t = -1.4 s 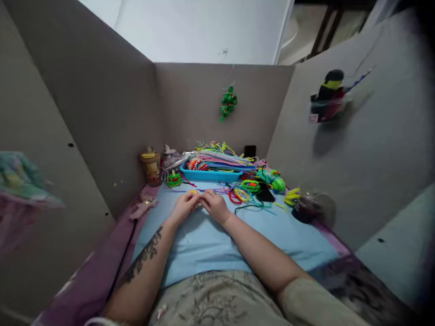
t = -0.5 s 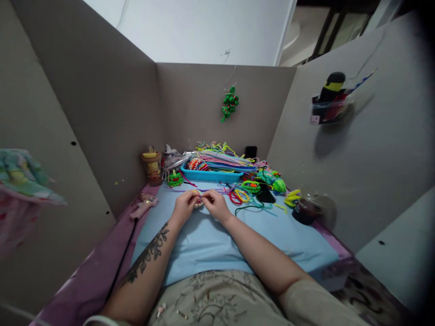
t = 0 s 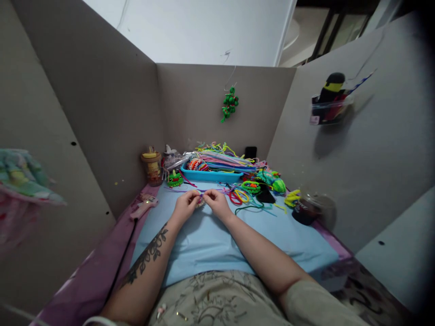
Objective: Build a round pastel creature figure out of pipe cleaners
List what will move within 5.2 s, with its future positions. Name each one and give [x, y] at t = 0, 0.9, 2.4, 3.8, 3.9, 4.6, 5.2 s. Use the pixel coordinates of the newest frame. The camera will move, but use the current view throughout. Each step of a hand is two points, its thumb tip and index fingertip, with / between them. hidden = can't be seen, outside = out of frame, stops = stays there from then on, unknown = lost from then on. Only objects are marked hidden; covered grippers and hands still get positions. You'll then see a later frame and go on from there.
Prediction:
small purple pipe cleaner coil: [202, 195] [201, 196] [202, 198] [195, 194] [184, 190] [180, 189] [162, 184]
left hand: [198, 197]/[201, 197] [201, 195]/[200, 203] [202, 196]/[200, 202] [195, 192]/[195, 195] [186, 187]/[186, 189] [181, 184]/[180, 187] [161, 180]/[162, 182]
right hand: [204, 195]/[204, 198] [203, 197]/[201, 199] [203, 199]/[199, 197] [205, 196]/[203, 191] [213, 188]/[212, 186] [220, 181]/[220, 180] [223, 185]/[220, 187]

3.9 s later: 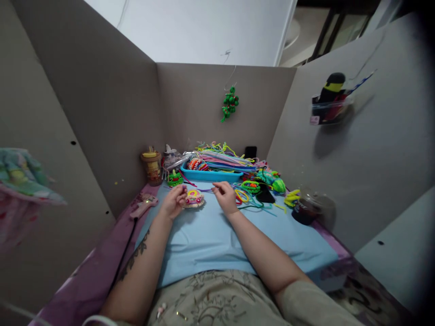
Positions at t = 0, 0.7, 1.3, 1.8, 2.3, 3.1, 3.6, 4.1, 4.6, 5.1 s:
small purple pipe cleaner coil: [184, 190] [179, 189] [162, 184] [165, 185] [171, 184] [197, 197] [198, 198] [198, 198] [199, 203] [198, 202]
light purple pipe cleaner: hidden [218, 191] [218, 191] [231, 189] [283, 172] [204, 199] [203, 199] [204, 199] [203, 203] [202, 203]
left hand: [186, 187]/[186, 189] [181, 184]/[180, 187] [161, 180]/[162, 182] [164, 182]/[165, 182] [173, 183]/[171, 182] [197, 198]/[197, 194] [198, 198]/[199, 194] [199, 201]/[199, 199] stops
right hand: [213, 188]/[211, 185] [219, 181]/[220, 180] [222, 185]/[220, 186] [237, 178]/[238, 178] [295, 164]/[294, 166] [202, 200]/[198, 200] [204, 199]/[200, 199] [202, 199]/[201, 199] [200, 203]/[200, 202] [200, 202]/[199, 202]

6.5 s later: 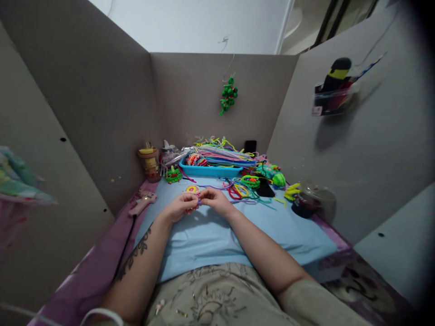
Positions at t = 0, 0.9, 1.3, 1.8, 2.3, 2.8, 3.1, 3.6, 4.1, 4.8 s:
small purple pipe cleaner coil: [199, 200] [199, 194] [200, 192] [201, 192] [201, 193] [201, 193] stops
light purple pipe cleaner: [203, 200] [202, 194] [204, 192] [205, 192] [204, 193] [204, 193] [204, 195] stops
left hand: [200, 201]/[198, 205] [198, 191]/[198, 194] [198, 195]/[200, 192] [198, 195]/[201, 192] [199, 196]/[203, 193] [201, 196]/[203, 193] [202, 196]/[202, 195] [202, 196]/[203, 200] [202, 196]/[202, 203] [200, 196]/[199, 201]
right hand: [198, 202]/[199, 199] [201, 195]/[199, 195] [203, 193]/[201, 193] [203, 193]/[201, 193] [204, 193]/[201, 193] [204, 194]/[203, 195] [204, 194]/[203, 196] stops

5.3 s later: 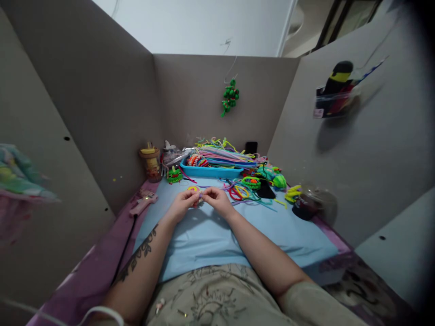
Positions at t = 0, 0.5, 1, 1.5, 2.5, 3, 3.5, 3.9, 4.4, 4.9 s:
left hand: [201, 195]/[200, 201] [200, 194]/[200, 199] [202, 197]/[198, 202] [208, 189]/[203, 195] [202, 195]/[207, 191] [201, 192]/[204, 191] [202, 190]/[200, 187] [202, 190]/[201, 190] [203, 190]/[203, 193] [203, 189]/[204, 195]

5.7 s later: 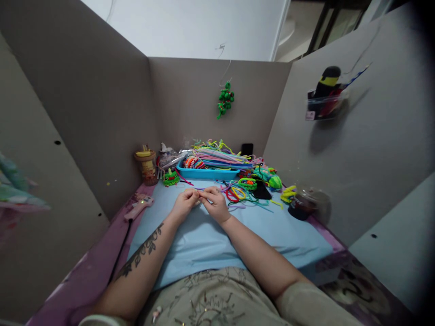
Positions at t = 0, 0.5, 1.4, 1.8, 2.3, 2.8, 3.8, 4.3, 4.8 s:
small purple pipe cleaner coil: [199, 195] [199, 195] [200, 195] [199, 193] [200, 194] [198, 194] [199, 194] [198, 196] [185, 197]
light purple pipe cleaner: [202, 206] [203, 207] [204, 209] [204, 209] [203, 206] [201, 198] [201, 194] [202, 190] [194, 187]
left hand: [200, 192]/[200, 201] [200, 192]/[198, 201] [203, 196]/[197, 202] [203, 196]/[198, 200] [200, 192]/[197, 198] [199, 190]/[198, 196] [199, 193]/[198, 201] [200, 190]/[200, 203] [184, 195]/[186, 201]
right hand: [200, 197]/[196, 193] [200, 197]/[196, 194] [202, 194]/[200, 195] [201, 195]/[199, 193] [200, 197]/[197, 191] [200, 198]/[198, 191] [201, 195]/[198, 197] [202, 186]/[202, 191] [200, 175]/[198, 180]

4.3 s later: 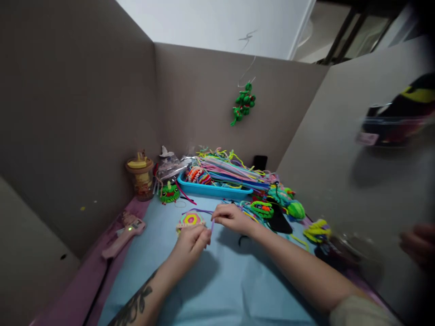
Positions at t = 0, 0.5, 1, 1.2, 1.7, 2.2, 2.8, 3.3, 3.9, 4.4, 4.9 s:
small purple pipe cleaner coil: [207, 238] [187, 231] [173, 224] [173, 217] [180, 222] [180, 219] [180, 219] [180, 222] [183, 231] [178, 233] [183, 224]
light purple pipe cleaner: [211, 226] [199, 216] [197, 205] [186, 207] [185, 222] [219, 220] [219, 218] [218, 217] [213, 210] [210, 212] [214, 213]
left hand: [211, 231]/[208, 248] [185, 227]/[188, 237] [170, 218]/[175, 232] [171, 211]/[171, 230] [179, 216]/[181, 235] [180, 214]/[181, 232] [178, 215]/[183, 218] [179, 217]/[178, 221] [183, 230]/[181, 226] [184, 224]/[182, 227] [184, 225]/[185, 227]
right hand: [212, 220]/[211, 225] [208, 200]/[206, 205] [200, 167]/[202, 173] [192, 195]/[188, 199] [184, 223]/[179, 225] [185, 220]/[180, 223] [186, 220]/[181, 222] [185, 222]/[181, 223] [184, 232]/[177, 229] [180, 233]/[180, 234] [187, 225]/[182, 225]

